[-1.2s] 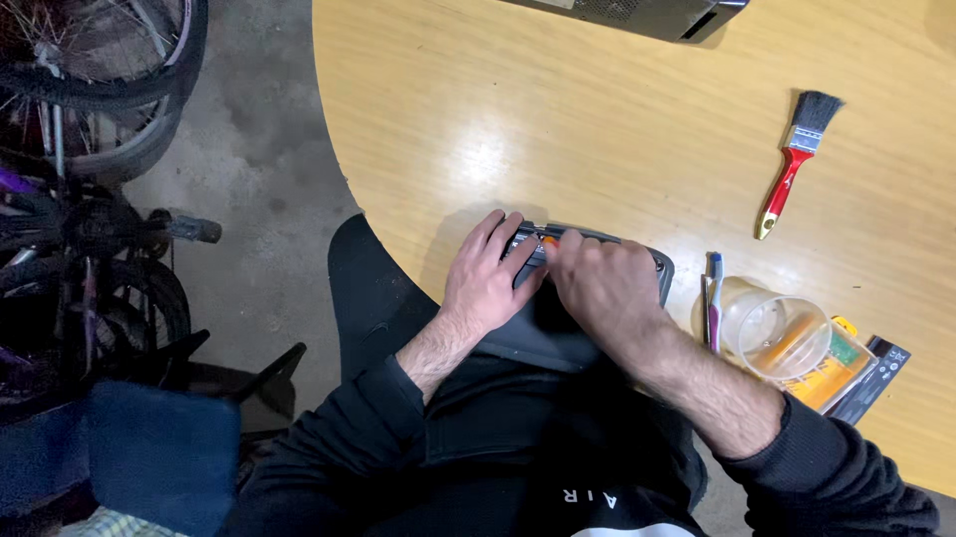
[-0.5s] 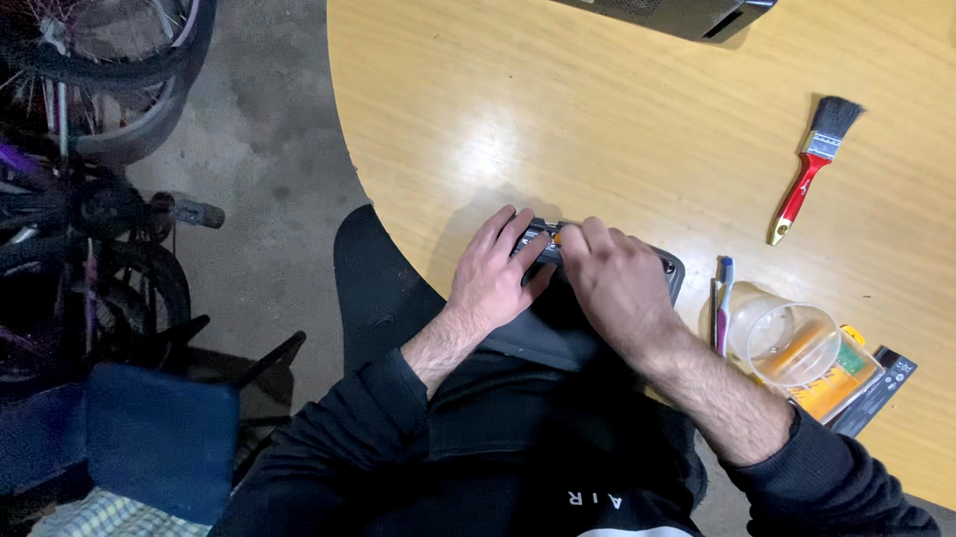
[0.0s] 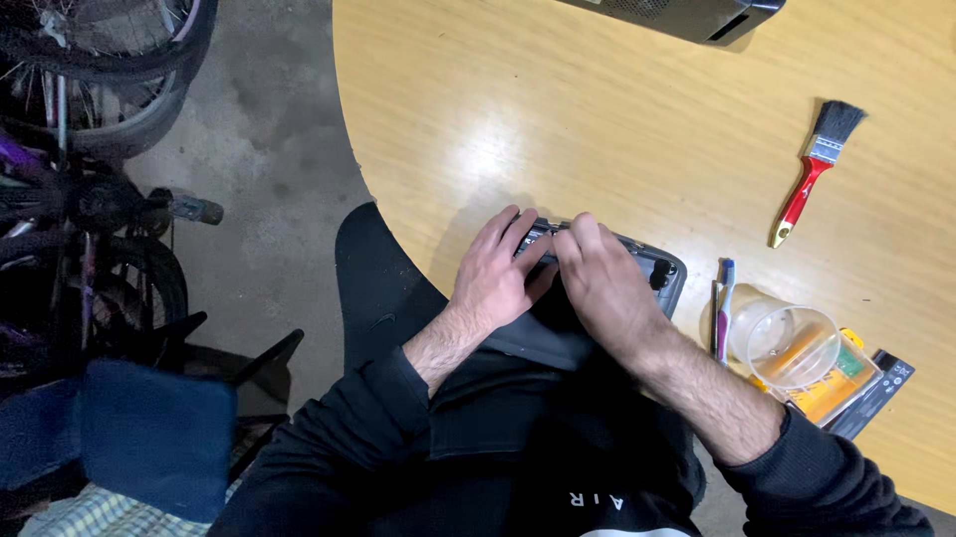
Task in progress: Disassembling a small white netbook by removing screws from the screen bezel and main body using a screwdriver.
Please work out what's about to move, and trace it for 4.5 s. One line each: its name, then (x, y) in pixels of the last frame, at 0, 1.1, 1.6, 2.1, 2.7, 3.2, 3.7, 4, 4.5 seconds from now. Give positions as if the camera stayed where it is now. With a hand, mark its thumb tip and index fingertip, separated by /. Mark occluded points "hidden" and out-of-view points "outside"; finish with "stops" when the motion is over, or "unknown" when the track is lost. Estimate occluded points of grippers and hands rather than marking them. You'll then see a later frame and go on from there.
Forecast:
right hand: (566, 262)/(569, 252) (554, 254)/(556, 235) (583, 243)/(579, 244) (565, 239)/(581, 251) (566, 246)/(588, 254) (561, 258)/(582, 245) (550, 248)/(578, 237) (551, 246)/(581, 237) (563, 247)/(582, 242)

